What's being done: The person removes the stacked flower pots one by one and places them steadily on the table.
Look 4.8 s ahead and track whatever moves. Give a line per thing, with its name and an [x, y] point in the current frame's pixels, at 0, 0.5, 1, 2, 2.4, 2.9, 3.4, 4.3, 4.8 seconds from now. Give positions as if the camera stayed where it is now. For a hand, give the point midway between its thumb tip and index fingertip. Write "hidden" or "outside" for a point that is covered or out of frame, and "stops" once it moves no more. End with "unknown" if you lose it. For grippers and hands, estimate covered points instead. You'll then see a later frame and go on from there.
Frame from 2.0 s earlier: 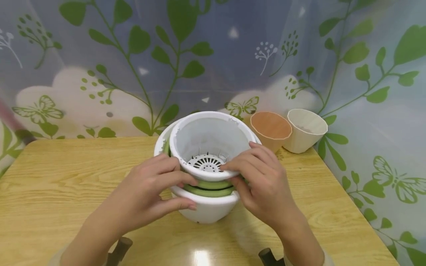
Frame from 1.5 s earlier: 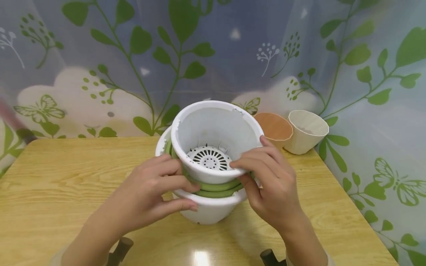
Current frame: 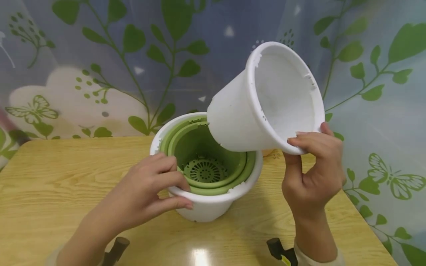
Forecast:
small white flower pot: [265, 107] [274, 102] [284, 101] [287, 104] [284, 104] [284, 107] [266, 116] [237, 131] [235, 141]
smaller green flower pot: [204, 158] [204, 158] [204, 158] [204, 158] [203, 156] [194, 158] [179, 159] [172, 160] [170, 160]
larger green flower pot: [206, 170] [206, 170] [206, 170] [206, 170] [203, 168] [193, 171] [179, 171] [171, 173] [170, 173]
large white flower pot: [206, 172] [206, 172] [206, 172] [206, 171] [203, 171] [192, 173] [178, 174] [172, 175] [170, 176]
left hand: [191, 199] [190, 198] [190, 199] [190, 198] [189, 200] [188, 206] [174, 211] [166, 215] [165, 216]
right hand: [288, 140] [297, 135] [303, 132] [303, 128] [302, 128] [296, 128] [277, 132] [247, 141] [240, 147]

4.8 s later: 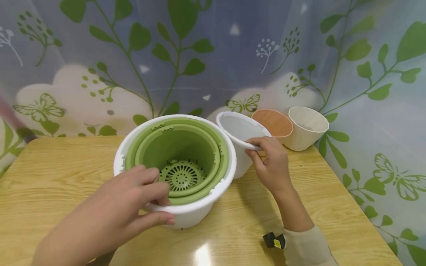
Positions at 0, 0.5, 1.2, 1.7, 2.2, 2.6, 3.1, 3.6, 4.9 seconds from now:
small white flower pot: [242, 140] [238, 140] [238, 138] [225, 125] [226, 121] stops
smaller green flower pot: [177, 159] [176, 159] [176, 159] [176, 159] [177, 160] [178, 159] [190, 158] [191, 158] [193, 158]
larger green flower pot: [176, 171] [176, 171] [176, 171] [176, 171] [176, 172] [177, 171] [189, 170] stops
large white flower pot: [176, 174] [175, 175] [176, 175] [175, 175] [176, 175] [177, 175] [188, 173] stops
left hand: [172, 214] [171, 216] [171, 215] [171, 215] [173, 215] [176, 216] [183, 210] [182, 208] [172, 203]
right hand: [244, 146] [236, 154] [235, 155] [229, 153] [231, 152] [232, 152] [212, 186] stops

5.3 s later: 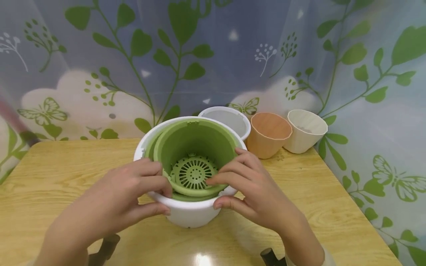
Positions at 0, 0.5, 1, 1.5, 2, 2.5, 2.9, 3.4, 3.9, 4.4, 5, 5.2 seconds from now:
smaller green flower pot: [195, 157] [196, 157] [197, 156] [198, 158] [201, 156] [204, 151] [219, 137] [237, 126] [258, 119] [275, 117] [281, 120] [284, 121]
right hand: [212, 191] [211, 189] [216, 178] [214, 185] [211, 185] [226, 170] [250, 163] [277, 158] [296, 149] [305, 139] [311, 135] [310, 135]

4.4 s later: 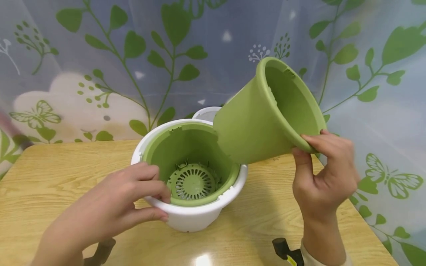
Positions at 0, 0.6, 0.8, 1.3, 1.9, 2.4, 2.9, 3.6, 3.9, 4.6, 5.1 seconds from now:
smaller green flower pot: [268, 117] [274, 120] [277, 121] [283, 123] [293, 125] [301, 130] [301, 146] [303, 156] stops
right hand: [297, 139] [303, 135] [302, 134] [301, 132] [300, 130] [300, 131] [299, 138] [293, 144] [292, 146] [287, 151] [285, 152]

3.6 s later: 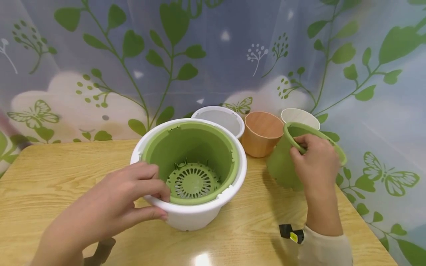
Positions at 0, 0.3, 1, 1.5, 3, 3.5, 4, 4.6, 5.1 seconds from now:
right hand: [292, 143] [291, 144] [286, 149] [284, 151] [241, 155] [212, 186] [209, 195] stops

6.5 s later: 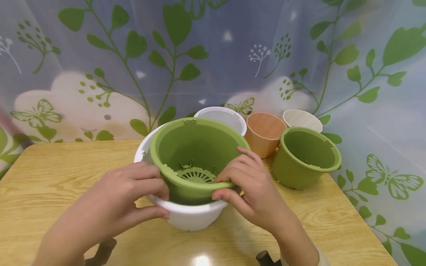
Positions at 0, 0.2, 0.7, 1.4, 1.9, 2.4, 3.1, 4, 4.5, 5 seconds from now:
larger green flower pot: [198, 160] [199, 161] [199, 158] [207, 147] [230, 127] [248, 119] [278, 112] [290, 118] [289, 123] [285, 132]
large white flower pot: [192, 177] [192, 178] [192, 178] [190, 177] [190, 177] [192, 176] [191, 174] [182, 174] [177, 175] [170, 175]
left hand: [170, 207] [169, 208] [169, 207] [169, 207] [170, 207] [169, 207] [169, 208] [165, 211] [161, 213] [155, 214]
right hand: [216, 188] [215, 187] [220, 178] [235, 169] [267, 161] [294, 158] [322, 155] [313, 140] [308, 138] [296, 141]

